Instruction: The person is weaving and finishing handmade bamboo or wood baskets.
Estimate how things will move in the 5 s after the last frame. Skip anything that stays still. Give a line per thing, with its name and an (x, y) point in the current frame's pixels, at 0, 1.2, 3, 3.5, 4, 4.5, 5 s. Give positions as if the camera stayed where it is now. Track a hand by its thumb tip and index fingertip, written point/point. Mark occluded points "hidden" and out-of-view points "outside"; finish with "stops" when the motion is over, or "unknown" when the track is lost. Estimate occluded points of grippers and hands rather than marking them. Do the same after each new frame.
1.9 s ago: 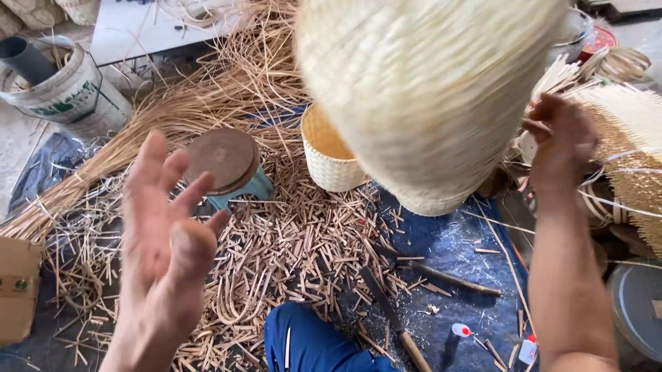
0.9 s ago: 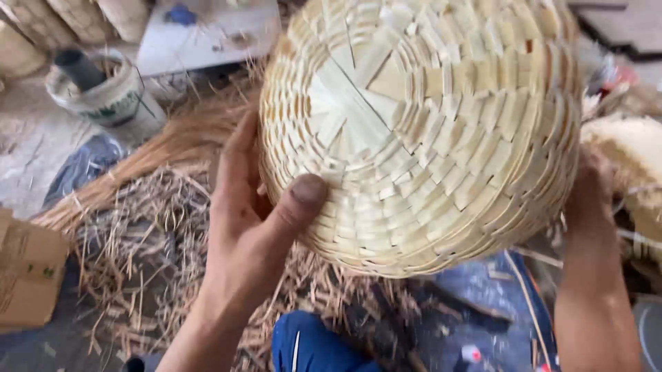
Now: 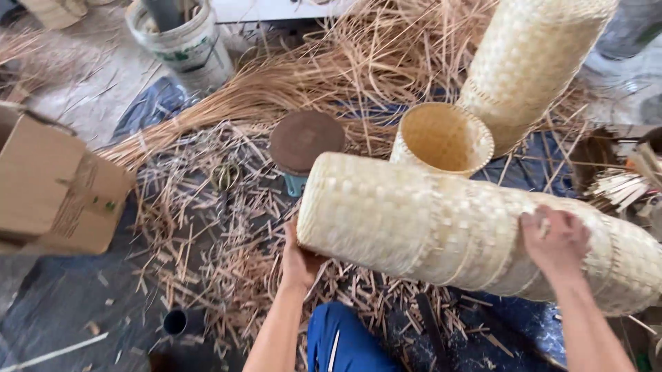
long stack of nested woven baskets: (471, 232) (356, 289) stops
woven bamboo basket: (443, 143) (392, 82) hidden outside outside outside outside
U-shaped rattan handle: (290, 296) (290, 296) (295, 253) (289, 256) (295, 271) (250, 290) (289, 279)
U-shaped rattan handle: (302, 318) (302, 318) (290, 260) (276, 276) (282, 292) (225, 320) (263, 313)
left hand: (287, 223)/(312, 213) outside unknown
right hand: (525, 218)/(540, 211) (437, 120)/(442, 120) (300, 278)/(301, 273) (271, 292)/(279, 282) (281, 307)/(287, 297) (233, 320)/(231, 320) (276, 309)/(268, 305)

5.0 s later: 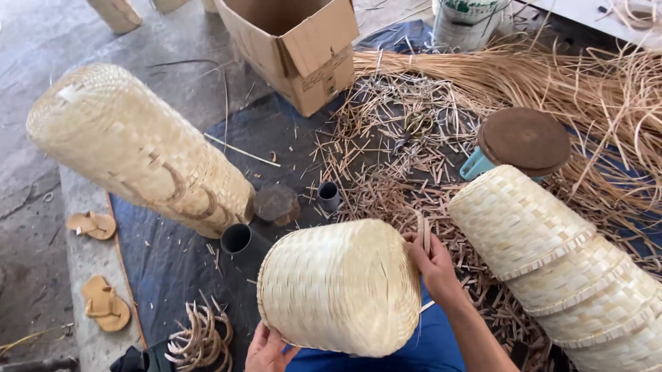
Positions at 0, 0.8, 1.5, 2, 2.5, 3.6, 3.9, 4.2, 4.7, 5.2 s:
long stack of nested woven baskets: (564, 274) (564, 274) outside (572, 276) (587, 281) stops
woven bamboo basket: (339, 287) (371, 305) (351, 294) (353, 323) (351, 305) (367, 314) (396, 325) (401, 332) (390, 330) (389, 323)
U-shaped rattan handle: (421, 231) (458, 277) (565, 218) (554, 240) hidden (434, 287) (459, 245) (383, 250) (373, 250) (378, 248)
U-shaped rattan handle: (427, 234) (475, 278) (575, 227) (559, 247) (565, 250) stops
left hand: (273, 321)/(279, 306) (301, 306)/(301, 297) (297, 270)/(297, 255) (297, 279)/(298, 285) (292, 267)/(296, 264) (323, 256)/(323, 256) (366, 265)/(362, 260) (369, 284)/(361, 249) (373, 296)/(352, 248) (362, 320)/(332, 276)
right hand: (412, 242)/(404, 235) (460, 302)/(456, 297) (569, 243)/(562, 241) (569, 252)/(579, 266) outside (444, 301)/(439, 286) (483, 252)/(463, 237) (392, 244)/(382, 238) (376, 249)/(367, 243) (381, 245)/(374, 243)

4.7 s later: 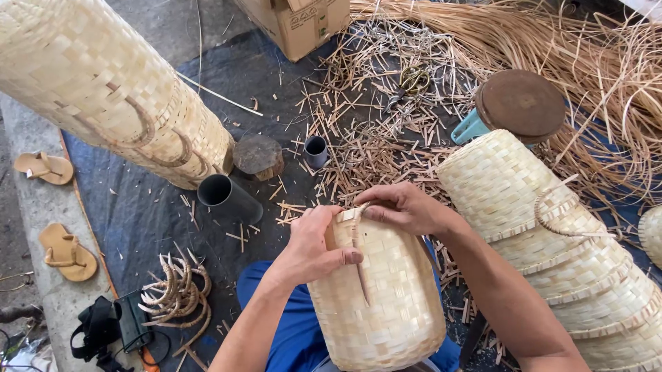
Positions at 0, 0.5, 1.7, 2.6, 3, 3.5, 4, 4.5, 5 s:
woven bamboo basket: (375, 291) (374, 284) (364, 285) (372, 281) (373, 284) (370, 282) (370, 284) (367, 282) (378, 285)
U-shaped rattan handle: (362, 213) (366, 211) (350, 209) (400, 185) (388, 197) (374, 207) (370, 212) (359, 227) (362, 222)
left hand: (360, 259)/(340, 210) (348, 282)/(318, 237) (346, 322)/(327, 278) (375, 287)/(351, 263) (384, 293)/(356, 267) (373, 302)/(345, 270) (377, 315)/(352, 293) (375, 312)/(348, 294) (353, 241)/(344, 203)
right hand: (366, 212)/(356, 206) (370, 208)/(363, 206) (357, 207)/(352, 206) (415, 180)/(399, 176) (400, 198)/(388, 189) (383, 208)/(371, 201) (376, 212)/(367, 208) (362, 225)/(354, 222) (375, 226)/(352, 198)

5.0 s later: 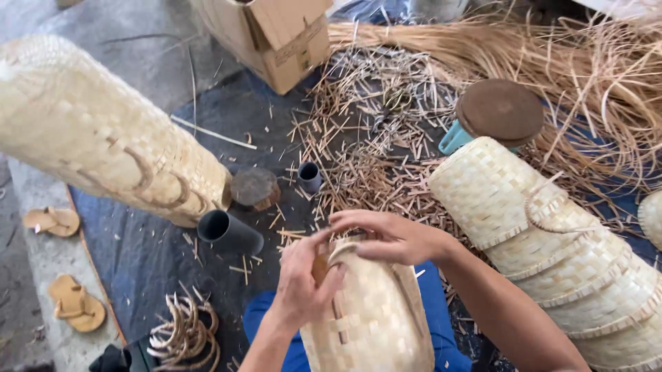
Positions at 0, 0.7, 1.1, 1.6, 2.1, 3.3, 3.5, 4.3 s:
woven bamboo basket: (367, 310) (365, 322) (365, 318) (368, 315) (362, 310) (373, 323) (375, 329) (376, 315)
U-shaped rattan handle: (346, 248) (349, 246) (346, 240) (351, 237) (313, 235) (350, 243) stops
left hand: (341, 268)/(328, 231) (331, 253)/(332, 241) (328, 245)/(331, 235) (330, 239)/(339, 230) (289, 243)/(315, 231) (332, 243)/(343, 231) (334, 243)/(351, 239) (328, 236)/(340, 237)
right hand: (359, 252)/(335, 227) (380, 284)/(354, 241) (372, 296)/(348, 238) (362, 259)/(361, 239) (327, 241)/(332, 228) (358, 251)/(364, 242) (356, 247)/(371, 245) (355, 246)/(367, 242)

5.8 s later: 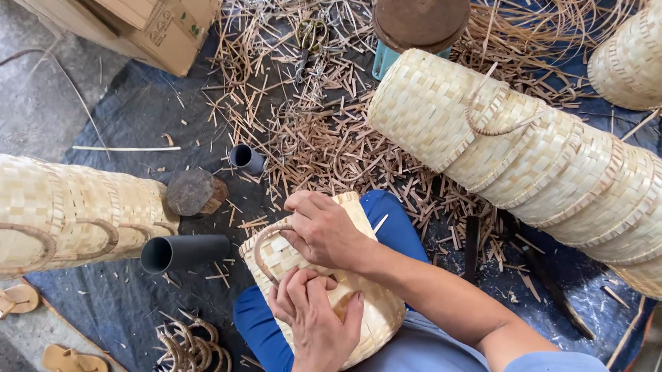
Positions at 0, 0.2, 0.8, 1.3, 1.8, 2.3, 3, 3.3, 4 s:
woven bamboo basket: (326, 279) (329, 282) (362, 273) (351, 284) (348, 288) (344, 282) (343, 285) (341, 282) (335, 289)
U-shaped rattan handle: (264, 238) (267, 239) (296, 307) (299, 310) (296, 308) (278, 302) (269, 308) (269, 312) (289, 301)
left hand: (360, 298)/(330, 283) (319, 287)/(286, 269) (289, 327)/(277, 302) (293, 321)/(284, 308) (289, 319)/(281, 304) (324, 352)/(291, 313) (314, 338)/(296, 330) (315, 346)/(288, 316) (286, 308)/(282, 299)
right hand: (285, 235)/(294, 225) (291, 238)/(300, 227) (341, 235)/(320, 207) (333, 266)/(308, 228) (329, 271)/(304, 233) (321, 252)/(297, 227) (323, 250)/(301, 230) (323, 252)/(299, 231) (314, 269)/(289, 241)

